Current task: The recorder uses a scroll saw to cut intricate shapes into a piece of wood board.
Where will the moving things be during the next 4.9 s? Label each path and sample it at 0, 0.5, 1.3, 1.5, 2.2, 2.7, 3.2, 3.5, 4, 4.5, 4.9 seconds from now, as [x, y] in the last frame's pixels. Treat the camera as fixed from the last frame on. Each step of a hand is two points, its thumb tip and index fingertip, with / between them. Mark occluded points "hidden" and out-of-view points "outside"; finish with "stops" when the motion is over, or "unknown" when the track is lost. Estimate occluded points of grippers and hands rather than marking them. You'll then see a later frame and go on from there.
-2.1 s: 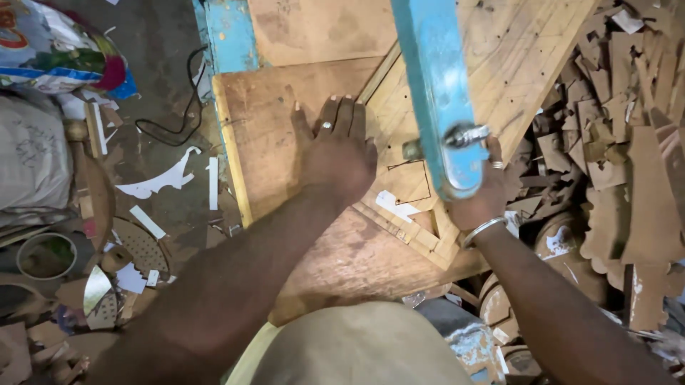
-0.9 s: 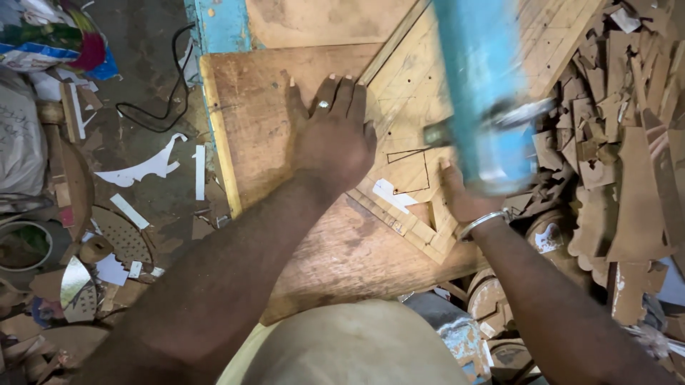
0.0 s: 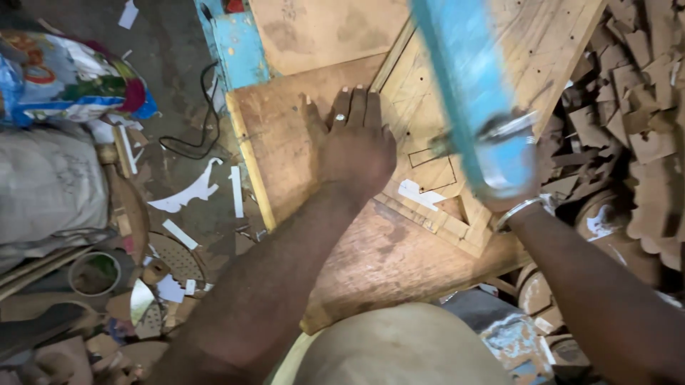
long wooden board: [492, 62] [489, 61] [485, 55] [482, 57] [483, 55] [478, 56] [478, 54] [477, 53] [481, 47] [486, 42] [486, 39]
small square wood cutout: [431, 170] [430, 169] [431, 163] [429, 162] [429, 157] [428, 156] [428, 154] [426, 153] [426, 151] stops
left hand: [386, 132]/[369, 93] [382, 131]/[366, 91] [383, 127]/[365, 88] [381, 125]/[364, 86] [381, 122]/[363, 83] [379, 121]/[362, 83] [378, 119]/[361, 81] [376, 118]/[359, 80] [377, 115]/[359, 78] [377, 112]/[360, 74] [377, 119]/[358, 78]
right hand: [463, 159]/[469, 138] [487, 143]/[460, 147] [524, 112]/[512, 134] [525, 115]/[511, 138] [523, 116]/[504, 138] [525, 115]/[502, 125] [524, 108]/[496, 134] [521, 138]/[487, 133] [490, 140]/[473, 129] [467, 132]/[476, 120] [458, 126]/[475, 113]

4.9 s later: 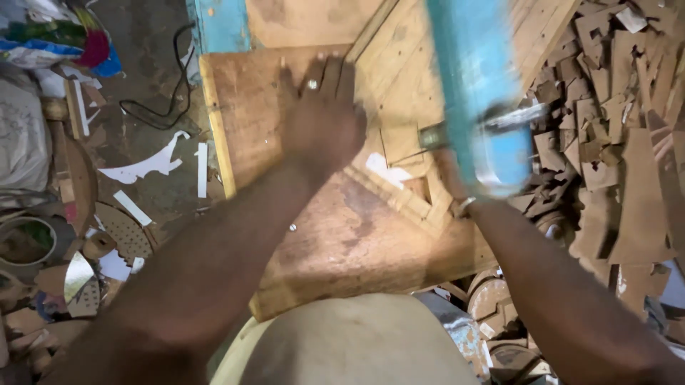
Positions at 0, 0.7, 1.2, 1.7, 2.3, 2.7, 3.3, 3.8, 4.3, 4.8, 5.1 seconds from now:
long wooden board: [471, 48] [465, 53] [466, 45] [471, 42] [483, 37] [476, 40] [487, 24] [497, 33] [507, 42] stops
small square wood cutout: [402, 145] [400, 152] [400, 146] [398, 144] [394, 147] [389, 144] [395, 141] hidden hidden hidden [402, 236]
left hand: [358, 110]/[343, 65] [356, 109]/[341, 66] [355, 105]/[340, 62] [357, 102]/[342, 59] [356, 110]/[344, 65] [254, 63]/[187, 28] [253, 73]/[215, 43] [353, 159]/[336, 109] [359, 153]/[343, 103] [363, 153]/[343, 103] [355, 158]/[337, 110]
right hand: [434, 130]/[451, 121] [425, 153]/[441, 142] [422, 158]/[439, 146] [423, 142]/[446, 124] [491, 116]/[476, 118] [423, 170]/[442, 121] [421, 162]/[444, 114] [430, 146]/[444, 109] [429, 142]/[426, 118] [420, 151]/[406, 115] [412, 154]/[408, 116]

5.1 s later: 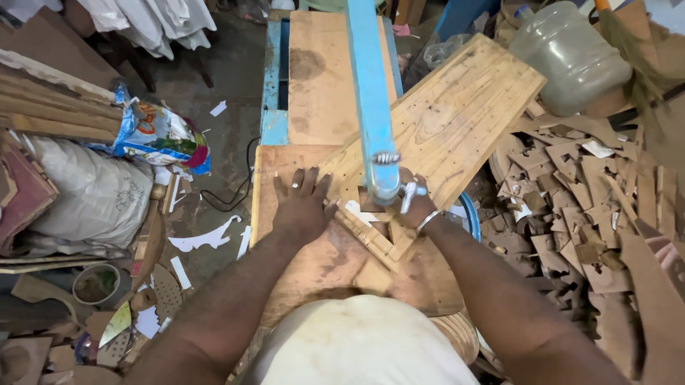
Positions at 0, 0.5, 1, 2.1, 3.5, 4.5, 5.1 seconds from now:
long wooden board: [432, 142] [430, 141] [431, 149] [433, 148] [435, 144] [404, 146] [400, 142]
small square wood cutout: [374, 277] [373, 285] [390, 286] [448, 291] hidden hidden hidden
left hand: [335, 205]/[327, 174] [336, 205]/[327, 172] [333, 207]/[325, 175] [333, 204]/[324, 175] [332, 206]/[322, 175] [321, 238]/[311, 203] [348, 254]/[340, 236]
right hand: [382, 212]/[378, 185] [389, 292]/[377, 266] [401, 309]/[393, 274] [483, 294]/[452, 263] [429, 246]/[450, 217] [382, 272]/[397, 228] [385, 271]/[399, 228]

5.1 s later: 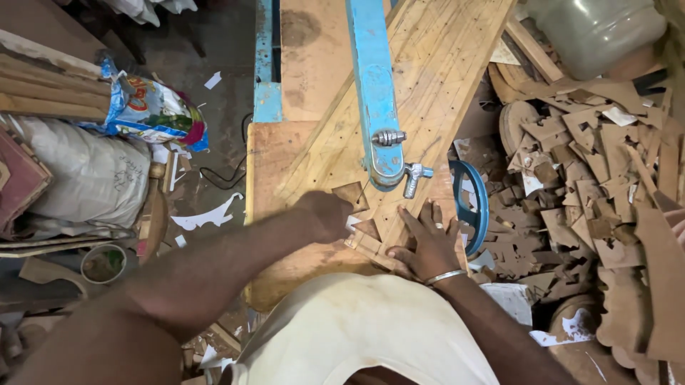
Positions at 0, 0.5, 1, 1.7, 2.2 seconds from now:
left hand: [349, 239]/[341, 219] [356, 251]/[350, 239] [387, 252]/[360, 244] [406, 219]/[404, 226] [363, 249]/[357, 232]
right hand: [389, 254]/[403, 209] [410, 261]/[415, 212] stops

